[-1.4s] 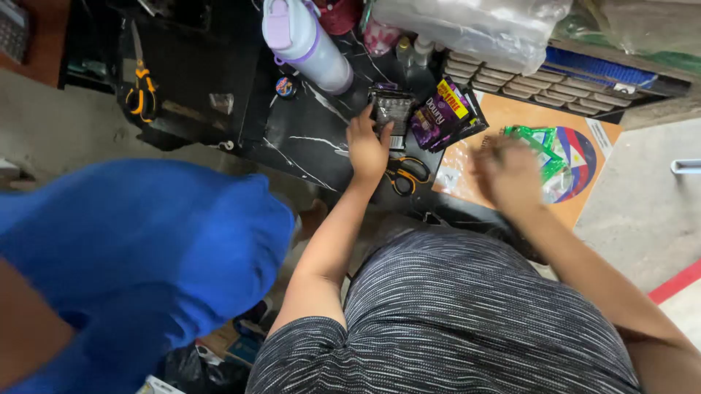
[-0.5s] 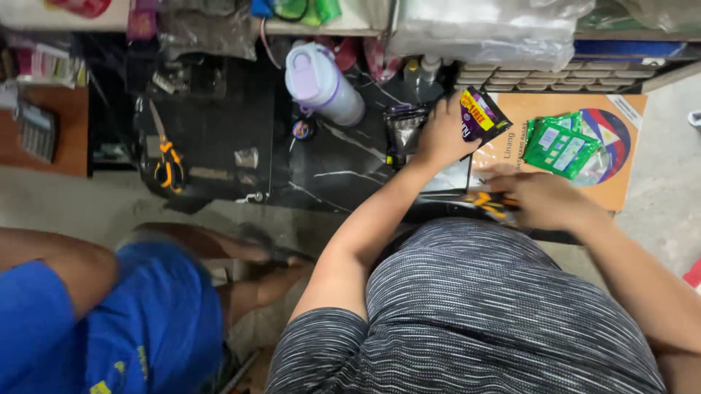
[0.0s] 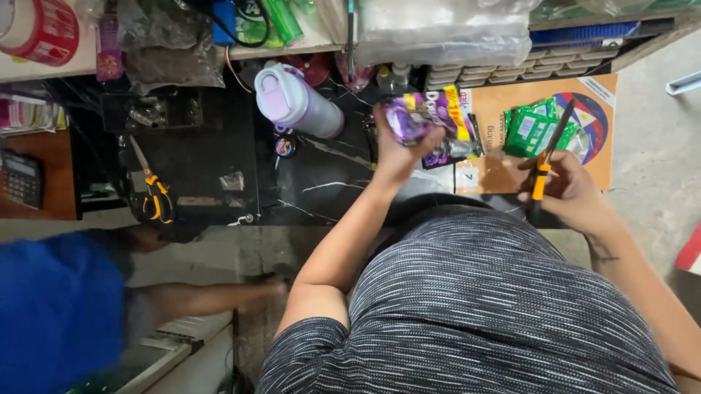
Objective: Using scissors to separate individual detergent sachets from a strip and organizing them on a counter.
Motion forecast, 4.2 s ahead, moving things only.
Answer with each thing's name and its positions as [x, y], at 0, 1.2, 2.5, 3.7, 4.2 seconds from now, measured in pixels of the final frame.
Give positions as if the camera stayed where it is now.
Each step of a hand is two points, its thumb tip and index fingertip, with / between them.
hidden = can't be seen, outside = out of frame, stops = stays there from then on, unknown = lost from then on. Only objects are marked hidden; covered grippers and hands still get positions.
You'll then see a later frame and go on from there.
orange and black scissors: [544, 164] [603, 225] [558, 210] [616, 197] [558, 208]
strip of purple Downy sachets: [427, 118] [511, 136] [521, 161] [511, 124] [505, 144]
left hand: [440, 132]/[399, 106] [493, 172]/[505, 124] [512, 191]/[532, 128] [496, 151]/[507, 122] [506, 163]/[518, 123]
right hand: [530, 197]/[542, 167] [603, 271]/[586, 221] [552, 246]/[543, 218] [587, 223]/[590, 212] [556, 246]/[537, 208]

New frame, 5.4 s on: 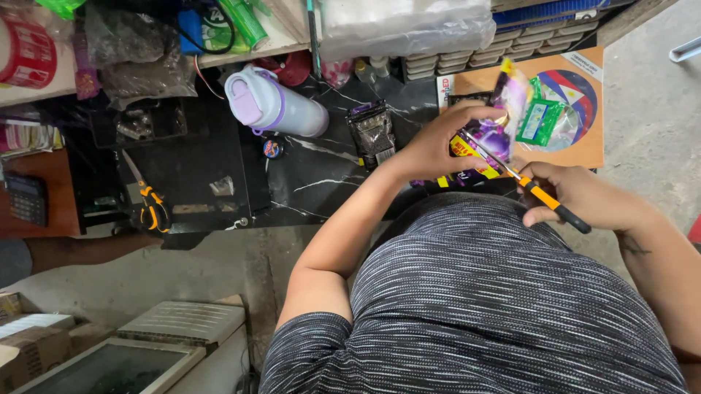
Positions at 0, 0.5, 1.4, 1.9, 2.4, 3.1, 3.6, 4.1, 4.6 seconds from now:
orange and black scissors: [526, 183] [540, 141] [550, 185] [543, 183] [529, 179] [605, 101] [574, 188] [553, 181] [538, 178]
strip of purple Downy sachets: [480, 142] [473, 150] [479, 139] [480, 139] [480, 155] [496, 123] [484, 125] [488, 129] [492, 135]
left hand: [486, 164]/[503, 115] [490, 154]/[480, 81] [481, 152]/[503, 112] [485, 153]/[501, 113] [491, 170]/[512, 112] [471, 147]/[467, 126] [473, 144]/[493, 100] [476, 149]/[505, 105] [485, 158]/[514, 113]
right hand: [521, 221]/[518, 190] [502, 164]/[518, 150] [543, 227]/[541, 194] [537, 223]/[541, 196] [525, 220]/[524, 184] [548, 119]/[576, 106] [569, 231]/[559, 183] [545, 220]/[546, 187] [532, 218]/[531, 181]

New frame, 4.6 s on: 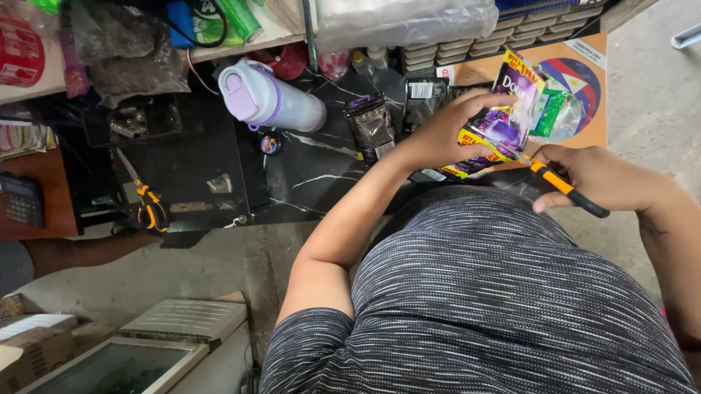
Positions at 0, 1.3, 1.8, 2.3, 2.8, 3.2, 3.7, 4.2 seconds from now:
orange and black scissors: [540, 169] [568, 169] [555, 163] [544, 167] [543, 166] [567, 116] [616, 135] [554, 177]
strip of purple Downy sachets: [493, 126] [472, 118] [479, 119] [485, 130] [478, 146] [472, 152] [496, 110] [495, 119]
left hand: [486, 149]/[515, 102] [469, 135]/[478, 87] [477, 140]/[493, 88] [487, 152]/[509, 99] [486, 153]/[514, 101] [491, 145]/[484, 73] [479, 135]/[496, 104] [481, 144]/[507, 95]
right hand: [534, 210]/[533, 172] [559, 215]/[562, 162] [546, 207]/[552, 156] [534, 211]/[542, 160] [538, 211]/[541, 163] [512, 138]/[536, 123] [572, 168]/[600, 119] [549, 227]/[530, 166]

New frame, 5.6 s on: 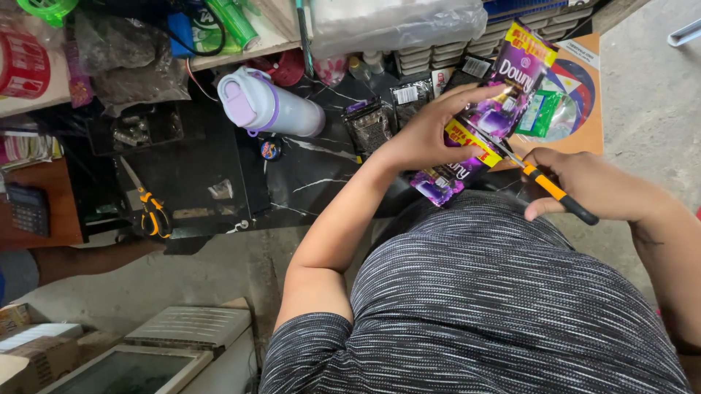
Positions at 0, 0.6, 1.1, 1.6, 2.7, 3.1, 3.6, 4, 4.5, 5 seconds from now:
orange and black scissors: [531, 171] [549, 163] [539, 167] [488, 152] [462, 143] [471, 151] [511, 195] [486, 185] [471, 183] [465, 182]
strip of purple Downy sachets: [482, 123] [455, 126] [426, 148] stops
strip of purple Downy sachets with black backs: [368, 126] [368, 126] [373, 133] [353, 135] [384, 173] [374, 134] [383, 135] [385, 143] [389, 145] [357, 182]
single purple Downy sachet with yellow band: hidden [482, 72] [469, 80] stops
left hand: [478, 148]/[506, 91] [472, 121]/[475, 96] [389, 171]/[375, 102] [376, 147]/[346, 115] [394, 193]/[384, 126] [394, 144]/[371, 110] [403, 154]/[407, 120] [409, 165]/[414, 125] [411, 170]/[418, 127] [413, 172]/[406, 99]
right hand: [526, 218]/[528, 174] [535, 205]/[544, 173] [525, 201]/[543, 184] [470, 185]/[480, 155] [429, 156]/[437, 154] [446, 178]/[450, 155] [501, 237]/[500, 197] [479, 226]/[476, 177] [463, 223]/[463, 184] [457, 222]/[453, 184]

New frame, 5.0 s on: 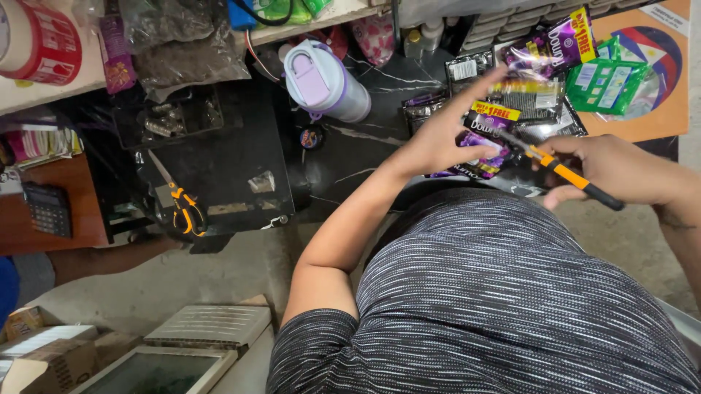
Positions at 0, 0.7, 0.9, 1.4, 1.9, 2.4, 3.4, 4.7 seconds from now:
orange and black scissors: [550, 162] [571, 93] [613, 79] [570, 178] [554, 172] [541, 167] [629, 99] [558, 171]
strip of purple Downy sachets with black backs: [466, 161] [485, 124] [502, 116] [487, 113] [479, 119] [486, 127] [502, 122] [491, 115]
left hand: [500, 152]/[500, 67] [466, 148]/[464, 97] [466, 140]/[474, 128] [478, 142]/[483, 96] [480, 145]/[484, 100] [491, 154]/[497, 108] [478, 150]/[478, 100] [487, 151]/[494, 96]
right hand: [543, 207]/[531, 166] [522, 120]/[546, 102] [550, 108]/[587, 82] [569, 231]/[554, 184] [548, 220]/[537, 173] [534, 216]/[533, 172] [568, 94]/[603, 87] [556, 223]/[544, 169]

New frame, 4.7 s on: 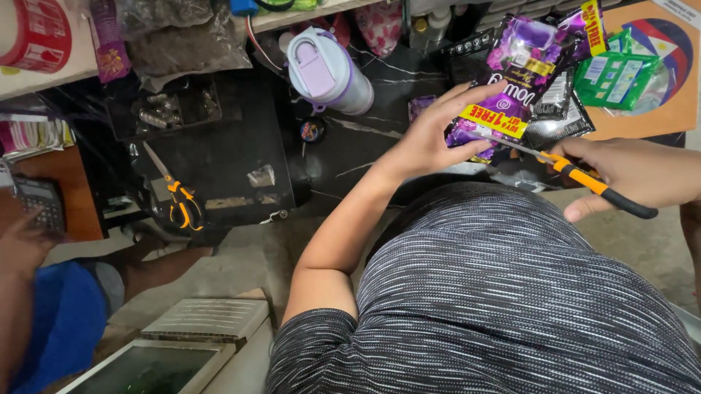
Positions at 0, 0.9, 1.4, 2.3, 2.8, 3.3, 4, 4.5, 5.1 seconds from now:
orange and black scissors: [563, 165] [547, 157] [621, 89] [554, 168] [555, 168] [550, 169] [534, 167] [529, 164] [556, 122]
strip of purple Downy sachets with black backs: [498, 107] [481, 150] [498, 126] [480, 129] [478, 129] [477, 131] [465, 151] [461, 151] [481, 146]
single purple and black Downy sachet: hidden hidden hidden hidden hidden hidden [494, 108] [491, 99] [437, 74]
left hand: [493, 144]/[501, 87] [503, 154]/[506, 77] [481, 141]/[476, 103] [479, 146]/[489, 103] [479, 145]/[488, 101] [480, 145]/[490, 101] [479, 151]/[485, 89] [475, 150]/[477, 82] [492, 164]/[489, 81]
right hand: [560, 218]/[548, 163] [535, 206]/[536, 169] [556, 105]/[591, 89] [555, 221]/[540, 170] [555, 222]/[542, 168] [550, 221]/[542, 172] [532, 214]/[524, 172] [528, 211]/[519, 167] [509, 147]/[530, 128]

